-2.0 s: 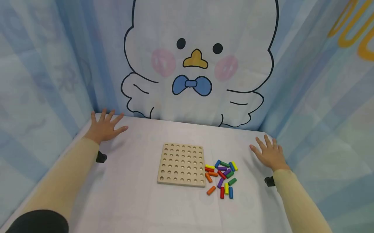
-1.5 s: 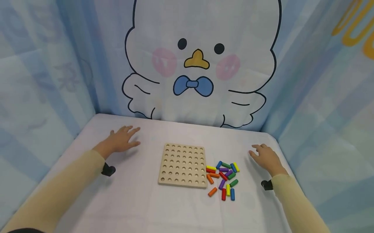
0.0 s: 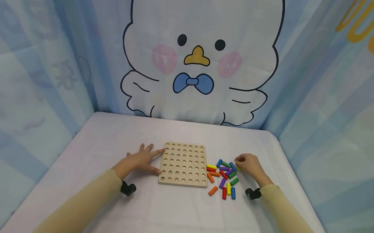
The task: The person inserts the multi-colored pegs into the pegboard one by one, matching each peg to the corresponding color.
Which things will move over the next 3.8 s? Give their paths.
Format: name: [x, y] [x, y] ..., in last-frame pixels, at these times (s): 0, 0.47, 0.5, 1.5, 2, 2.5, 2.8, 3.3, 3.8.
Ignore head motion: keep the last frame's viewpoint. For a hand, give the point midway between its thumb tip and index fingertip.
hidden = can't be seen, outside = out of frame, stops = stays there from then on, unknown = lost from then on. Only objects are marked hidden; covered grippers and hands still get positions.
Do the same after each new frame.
yellow peg: [238, 166] [236, 161] [236, 160] [212, 147] [205, 145] stops
right hand: [236, 161] [237, 155] [237, 154] [217, 143] [211, 142] [209, 142] [207, 142] [205, 144] [207, 147]

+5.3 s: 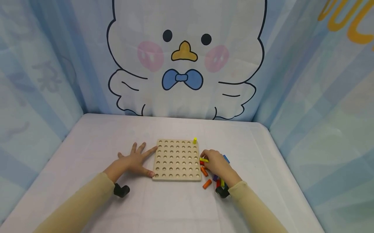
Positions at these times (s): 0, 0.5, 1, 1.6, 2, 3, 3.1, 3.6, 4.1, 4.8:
yellow peg: [204, 160] [204, 160] [202, 152] [197, 142] [193, 140] [189, 140] stops
right hand: [203, 160] [203, 161] [201, 151] [199, 143] [197, 139] [193, 138] [192, 138] [192, 139] [193, 139] [205, 143]

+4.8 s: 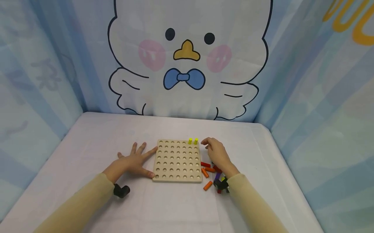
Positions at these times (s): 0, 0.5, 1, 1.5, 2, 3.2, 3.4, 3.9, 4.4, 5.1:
yellow peg: [223, 179] [223, 179] [223, 179] [223, 179] [222, 182] [219, 182] [218, 180] [215, 171] [207, 159] [210, 147]
right hand: [206, 144] [217, 156] [221, 176] [223, 182] [220, 184] [218, 182] [218, 181] [214, 172] [207, 161] [207, 148]

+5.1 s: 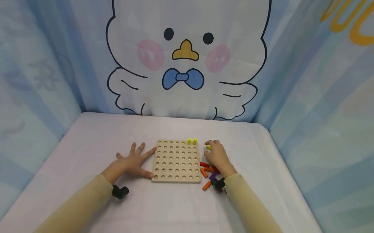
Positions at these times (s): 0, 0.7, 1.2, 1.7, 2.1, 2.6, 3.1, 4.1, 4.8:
yellow peg: [209, 147] [210, 147] [207, 142] [198, 138] [191, 137] [184, 140] stops
right hand: [206, 148] [211, 147] [207, 141] [200, 136] [194, 135] [187, 137] stops

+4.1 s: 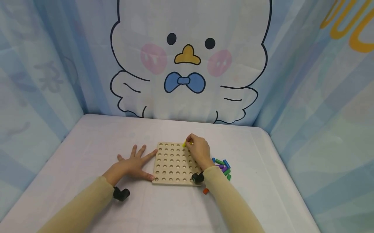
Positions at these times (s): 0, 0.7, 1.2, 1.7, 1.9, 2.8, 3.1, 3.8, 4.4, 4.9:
red peg: [205, 167] [205, 167] [205, 167] [205, 167] [205, 167] [204, 169] [204, 168] [203, 156] [199, 154] [197, 150]
right hand: [187, 141] [188, 141] [204, 145] [207, 161] [205, 165] [203, 169] [203, 169] [201, 157] [202, 150] [200, 147]

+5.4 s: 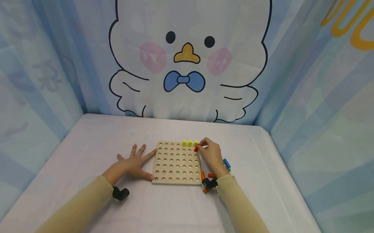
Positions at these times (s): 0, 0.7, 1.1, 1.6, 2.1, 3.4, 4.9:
red peg: hidden hidden hidden [217, 172] hidden [206, 158] [193, 146]
right hand: [199, 145] [199, 147] [203, 149] [209, 157] [213, 167] [205, 159] [195, 145]

